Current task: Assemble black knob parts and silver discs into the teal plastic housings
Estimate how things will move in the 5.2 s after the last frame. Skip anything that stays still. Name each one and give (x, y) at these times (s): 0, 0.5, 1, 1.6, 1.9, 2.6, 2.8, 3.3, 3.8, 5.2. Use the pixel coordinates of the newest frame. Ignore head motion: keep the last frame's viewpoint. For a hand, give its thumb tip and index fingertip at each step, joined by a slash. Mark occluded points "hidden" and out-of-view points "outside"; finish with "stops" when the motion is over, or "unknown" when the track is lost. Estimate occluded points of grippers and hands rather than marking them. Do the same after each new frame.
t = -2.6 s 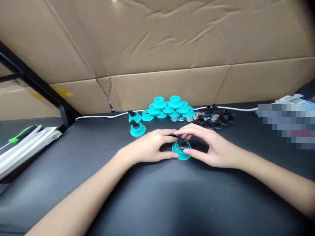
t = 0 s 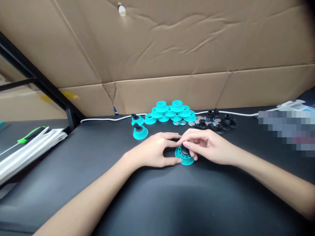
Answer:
black knob part: (186, 150) (191, 144) (187, 144) (185, 145) (187, 146) (188, 149) (188, 149) (186, 146) (189, 148) (189, 149)
left hand: (182, 162)/(189, 150) (185, 160)/(190, 145) (189, 162)/(190, 141) (189, 165)/(192, 146) (188, 165)/(193, 146) (189, 167)/(192, 145) (190, 168)/(192, 145) (189, 167)/(191, 148) (191, 168)/(192, 146) (190, 169)/(193, 151)
right hand: (184, 145)/(180, 148) (186, 146)/(198, 147) (194, 151)/(184, 146) (181, 149)/(181, 151) (181, 145)/(183, 146) (183, 156)/(194, 156) (192, 154)/(185, 151) (181, 150)/(194, 152) (189, 148)/(183, 148) (181, 152)/(196, 154)

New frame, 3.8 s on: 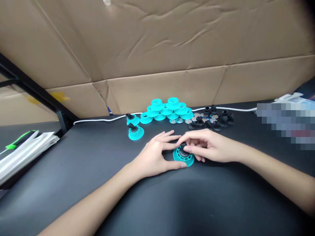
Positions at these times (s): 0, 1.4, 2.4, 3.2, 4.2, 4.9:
teal plastic housing: (183, 158) (183, 160) (162, 136) (141, 132) (138, 132) (138, 132)
black knob part: (184, 150) (183, 151) (160, 131) hidden (137, 126) (137, 126)
teal plastic housing: (157, 104) (157, 104) (157, 104) (157, 104) (158, 104) (172, 134)
left hand: (187, 169)/(189, 145) (187, 170)/(189, 151) (166, 142)/(163, 124) (143, 132)/(143, 128) (159, 107)/(156, 96) (177, 134)/(175, 117)
right hand: (184, 149)/(179, 149) (177, 153)/(192, 155) (182, 149)/(180, 144) (184, 149)/(181, 149) (185, 152)/(182, 153) (188, 141)/(185, 141)

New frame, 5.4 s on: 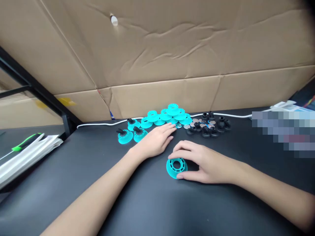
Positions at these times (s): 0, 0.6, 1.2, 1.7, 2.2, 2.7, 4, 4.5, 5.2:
teal plastic housing: (176, 167) (177, 164) (178, 165) (178, 165) (181, 169) (178, 169) (174, 160) (180, 159) (179, 158)
silver disc: hidden hidden (172, 134) (180, 144) (181, 146) (183, 150) (187, 154) (180, 154) (180, 155)
left hand: (172, 138)/(178, 130) (172, 139)/(177, 132) (169, 137)/(173, 134) (172, 142)/(175, 142) (174, 178)/(183, 156) (176, 182)/(184, 162) (174, 172)/(179, 152) (176, 167)/(181, 153) (175, 167)/(180, 153)
right hand: (179, 178)/(170, 163) (181, 174)/(170, 157) (181, 155)/(174, 149) (186, 150)/(177, 146) (186, 150)/(179, 147) (187, 150)/(184, 149) (188, 155)/(189, 153) (185, 155)/(182, 156) (185, 157)/(181, 159)

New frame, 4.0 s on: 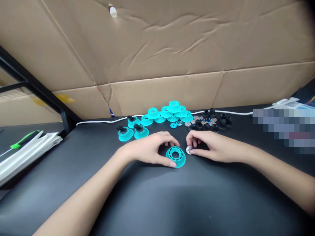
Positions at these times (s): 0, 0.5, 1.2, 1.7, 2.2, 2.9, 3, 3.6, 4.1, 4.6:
teal plastic housing: (175, 157) (182, 155) (181, 154) (181, 154) (181, 154) (181, 154) (181, 154) (176, 157) stops
silver disc: (189, 150) (182, 150) (182, 151) (182, 151) (181, 151) (181, 152) (181, 152) (176, 155) stops
small blue disc: (173, 125) (173, 125) (173, 125) (173, 125) (173, 125) (173, 125) (173, 125) (173, 125) (171, 132) (176, 134)
left hand: (176, 168)/(180, 148) (178, 164)/(183, 150) (177, 163)/(182, 149) (177, 163)/(182, 149) (178, 163)/(182, 149) (177, 163)/(182, 149) (177, 163)/(181, 149) (174, 139)/(179, 131) (167, 134)/(174, 132) (175, 134)/(174, 131)
right hand: (190, 152)/(191, 149) (187, 152)/(184, 153) (187, 154)/(183, 155) (187, 152)/(185, 156) (191, 154)/(183, 158) (188, 159)/(183, 156) (188, 159)/(182, 156) (184, 161)/(179, 157) (185, 152)/(180, 150) (187, 142)/(182, 141)

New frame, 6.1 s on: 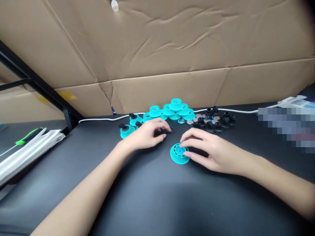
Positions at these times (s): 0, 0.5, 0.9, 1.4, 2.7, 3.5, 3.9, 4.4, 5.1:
thin black ring: (171, 132) (174, 138) (181, 137) (179, 149) (178, 149) (178, 146) (178, 146) (179, 146) (179, 149)
left hand: (168, 137)/(173, 134) (172, 139)/(173, 139) (182, 141)/(179, 136) (171, 159)/(183, 146) (176, 161)/(182, 146) (177, 161)/(179, 142) (181, 161)/(178, 145) (182, 164)/(176, 144) (175, 161)/(181, 144)
right hand: (188, 154)/(181, 150) (189, 144)/(184, 144) (190, 142)/(182, 143) (191, 151)/(180, 153) (187, 157)/(178, 156) (188, 152)/(178, 152) (189, 154)/(175, 149) (185, 155)/(179, 150) (191, 147)/(180, 150)

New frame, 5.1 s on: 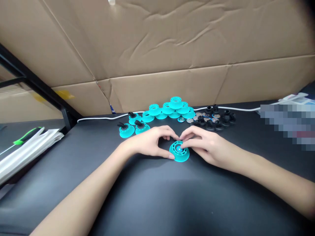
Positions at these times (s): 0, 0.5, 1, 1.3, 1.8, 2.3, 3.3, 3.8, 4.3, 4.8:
black knob part: (195, 124) (195, 124) (195, 124) (195, 124) (198, 128) (193, 133) (182, 143) (183, 143) (182, 145) (181, 146)
left hand: (175, 161)/(180, 143) (182, 160)/(177, 144) (182, 160)/(177, 143) stops
right hand: (191, 146)/(180, 149) (193, 147)/(178, 147) (195, 142)/(182, 141) (199, 130)/(191, 127) (200, 129)/(194, 128) (195, 134)/(190, 133) (188, 142)/(179, 138) (186, 144)/(178, 140) (186, 149)/(177, 141) (189, 148)/(178, 141)

